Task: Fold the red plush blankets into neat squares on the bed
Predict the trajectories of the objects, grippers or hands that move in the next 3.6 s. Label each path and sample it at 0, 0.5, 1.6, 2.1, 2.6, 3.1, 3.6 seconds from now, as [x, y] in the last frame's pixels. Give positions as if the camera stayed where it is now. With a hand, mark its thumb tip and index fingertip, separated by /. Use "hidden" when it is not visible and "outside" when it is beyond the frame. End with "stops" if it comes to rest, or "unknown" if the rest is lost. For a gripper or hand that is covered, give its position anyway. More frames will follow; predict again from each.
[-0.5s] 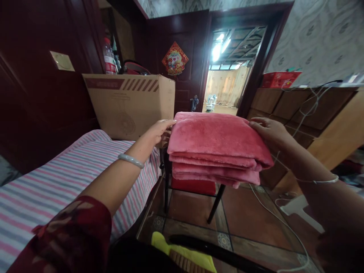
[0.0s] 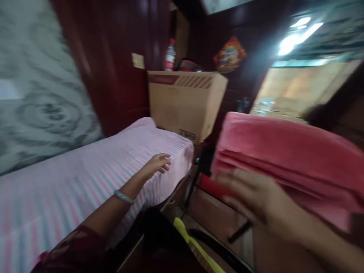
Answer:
light blue smartphone: hidden hidden hidden hidden hidden outside [55, 174]
left hand: [171, 160]/[171, 158] [43, 264]/[45, 254] unknown
right hand: [227, 195]/[210, 185] [107, 222]/[103, 224] unknown

